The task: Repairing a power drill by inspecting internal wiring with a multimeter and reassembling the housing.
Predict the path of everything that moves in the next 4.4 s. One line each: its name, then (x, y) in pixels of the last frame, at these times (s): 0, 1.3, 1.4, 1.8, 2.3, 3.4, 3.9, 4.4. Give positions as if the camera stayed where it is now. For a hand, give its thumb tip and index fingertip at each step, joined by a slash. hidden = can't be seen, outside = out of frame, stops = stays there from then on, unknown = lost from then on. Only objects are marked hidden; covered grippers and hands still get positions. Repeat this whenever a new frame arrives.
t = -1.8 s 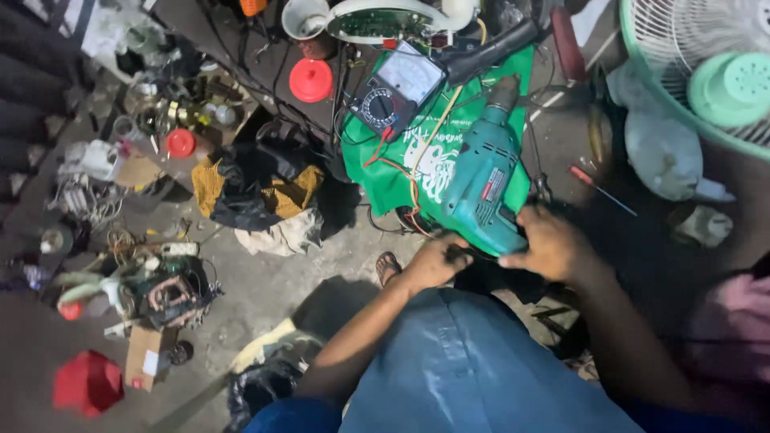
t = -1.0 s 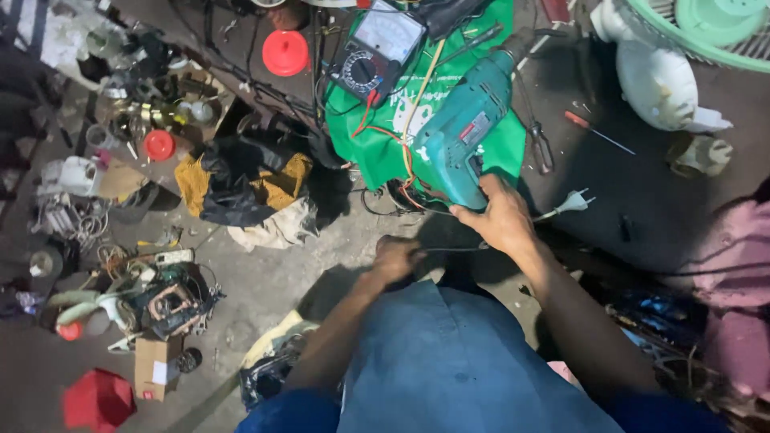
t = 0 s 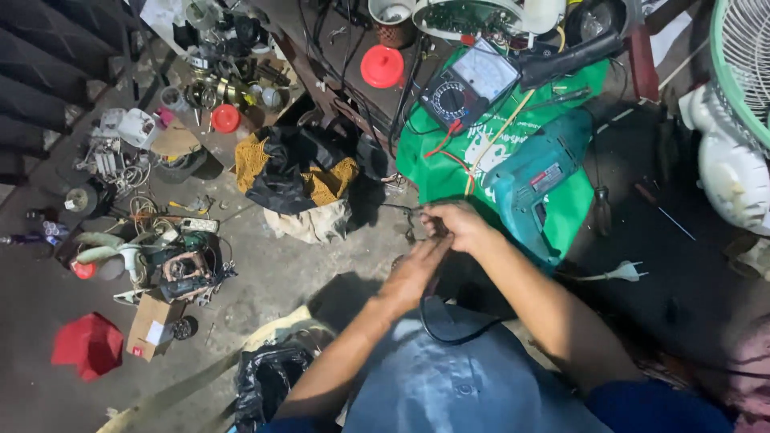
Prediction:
black power cord with plug: (426, 271) (411, 213) (434, 199) (408, 173) (420, 188) (401, 169) (400, 142) (423, 192)
red multimeter test lead: (455, 159) (455, 159) (455, 159) (455, 159) (455, 159) (424, 197) (442, 184) (476, 207)
left hand: (456, 252)/(438, 237) (398, 172)/(413, 199) (432, 219)/(443, 241) (431, 169)/(414, 174) (427, 202)/(429, 187) (417, 177)/(419, 167) (422, 145)/(417, 140) (443, 187)/(437, 180)
right hand: (428, 205)/(427, 207) (439, 208)/(415, 209) (455, 168)/(424, 171) (423, 205)/(422, 191) (435, 177)/(440, 172) (433, 166)/(431, 160) (426, 218)/(432, 207) (522, 186)/(502, 187)

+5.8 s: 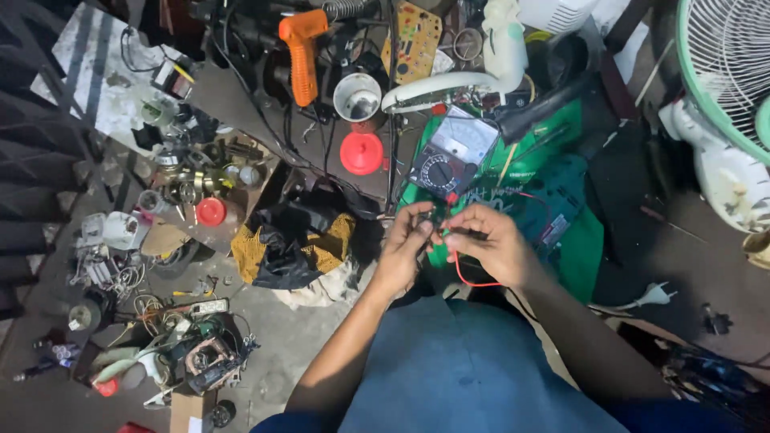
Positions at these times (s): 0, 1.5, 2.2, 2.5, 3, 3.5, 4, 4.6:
black power cord with plug: (423, 219) (373, 221) (382, 223) (380, 223) (375, 217) (380, 216) (387, 216) (390, 221)
red multimeter test lead: (462, 274) (408, 248) (399, 257) (401, 253) (391, 239) (401, 242) (413, 243) (412, 251)
black multimeter test lead: (439, 219) (399, 206) (389, 210) (401, 207) (411, 205) (414, 207) (417, 209) (425, 216)
left hand: (427, 225)/(428, 206) (375, 226)/(374, 218) (393, 227)/(389, 212) (387, 228)/(383, 212) (372, 215)/(378, 198) (379, 214)/(386, 202) (384, 213)/(392, 206) (390, 219)/(398, 213)
right hand: (450, 241)/(451, 224) (430, 209)/(430, 182) (389, 196)/(389, 194) (433, 180)/(427, 175) (433, 212)/(428, 204) (437, 217)/(431, 208) (431, 219)/(428, 204) (441, 178)/(436, 177)

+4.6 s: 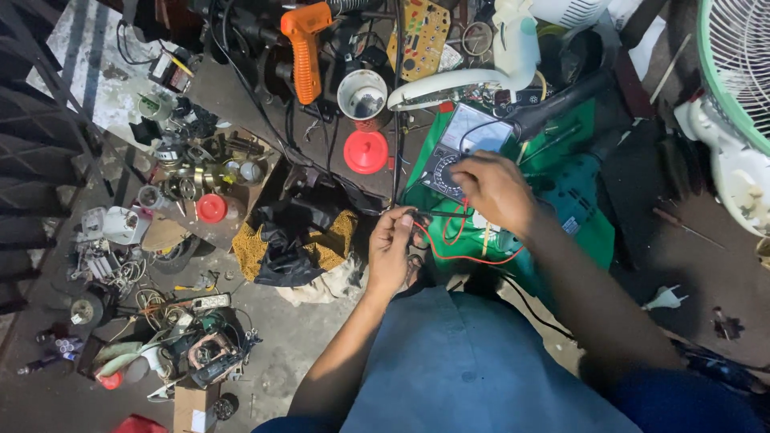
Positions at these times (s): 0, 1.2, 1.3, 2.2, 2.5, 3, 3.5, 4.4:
teal power drill: (565, 207) (565, 207) (565, 207) (565, 207) (589, 229) (605, 234) (595, 236) (596, 240)
black power cord with plug: (407, 220) (412, 219) (413, 219) (422, 215) (436, 215) (448, 222) (457, 225) (473, 228)
red multimeter test lead: (445, 257) (448, 258) (448, 258) (459, 259) (477, 260) (501, 254) (501, 258) (514, 260)
black multimeter test lead: (443, 214) (447, 217) (448, 217) (456, 216) (467, 214) (476, 220) (482, 221) (493, 218)
left hand: (407, 218)/(414, 211) (410, 217)/(417, 211) (411, 217)/(418, 211) (421, 214)/(430, 209) (436, 215)/(442, 208) (447, 220)/(449, 214) (458, 221)/(458, 215) (475, 228)/(473, 220)
right hand: (459, 174)/(453, 173) (450, 173)/(459, 171) (449, 174)/(459, 170) (542, 198)/(560, 188) (536, 272)/(568, 249) (515, 279)/(552, 244) (513, 269)/(544, 240) (513, 266)/(542, 248)

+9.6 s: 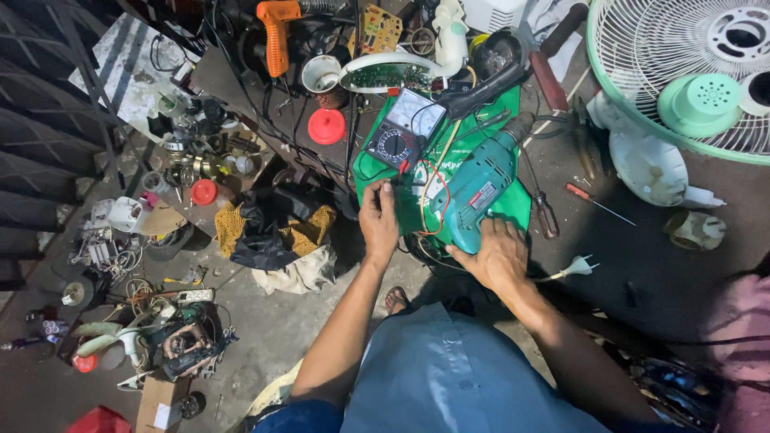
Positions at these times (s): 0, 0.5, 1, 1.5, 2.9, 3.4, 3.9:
black power cord with plug: (387, 189) (385, 184) (388, 186) (388, 186) (383, 189) (382, 198) (372, 198)
red multimeter test lead: (433, 232) (432, 230) (432, 231) (432, 230) (429, 233) (389, 214) (383, 210)
black multimeter test lead: (409, 185) (408, 182) (410, 182) (411, 181) (406, 183) (393, 190) (384, 191)
left hand: (386, 186)/(390, 182) (384, 184)/(391, 180) (385, 185)/(394, 178) (385, 185)/(395, 177) (382, 187)/(393, 179) (376, 200)/(389, 189) (373, 201)/(382, 188)
right hand: (451, 250)/(485, 235) (456, 254)/(488, 237) (458, 257)/(489, 237) (457, 254)/(487, 236) (457, 255)/(490, 229) (399, 201)/(394, 188) (393, 206)/(388, 197)

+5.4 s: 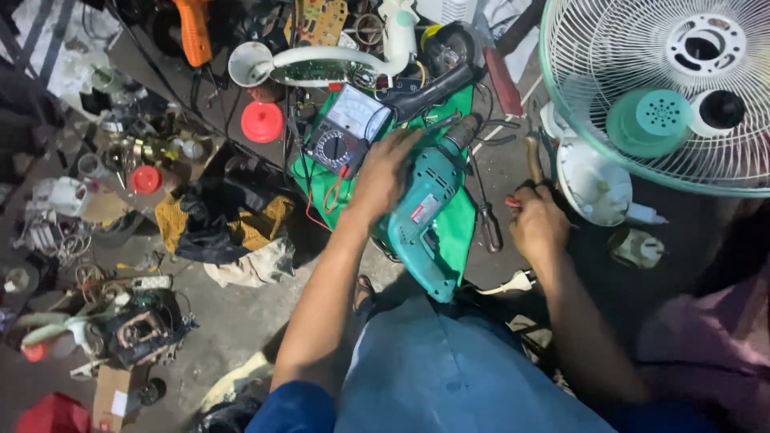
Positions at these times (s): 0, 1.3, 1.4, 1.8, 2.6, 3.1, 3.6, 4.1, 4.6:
teal power drill: (423, 202) (416, 196) (411, 185) (429, 168) (428, 172) (429, 168) stops
red-handled screwdriver: (525, 207) (433, 243) (433, 243) (433, 243) (433, 243) (433, 243) (433, 243) (433, 243) hidden
dark-handled screwdriver: (440, 124) (438, 119) (458, 113) (489, 155) (439, 199) (413, 210) (403, 202) (395, 197) (394, 202)
left hand: (404, 166)/(419, 143) (411, 221)/(373, 192) (403, 205)/(371, 172) (421, 190)/(390, 163) (417, 220)/(396, 197) (416, 223)/(396, 198) (412, 208)/(415, 201) (406, 208)/(406, 214) (405, 211)/(406, 215)
right hand: (515, 218)/(516, 206) (445, 114)/(439, 106) (460, 120)/(457, 111) (474, 167)/(479, 151) (435, 206)/(433, 196) (413, 203)/(404, 214) (407, 204)/(393, 199) (393, 200)/(400, 199) (400, 216)/(403, 213)

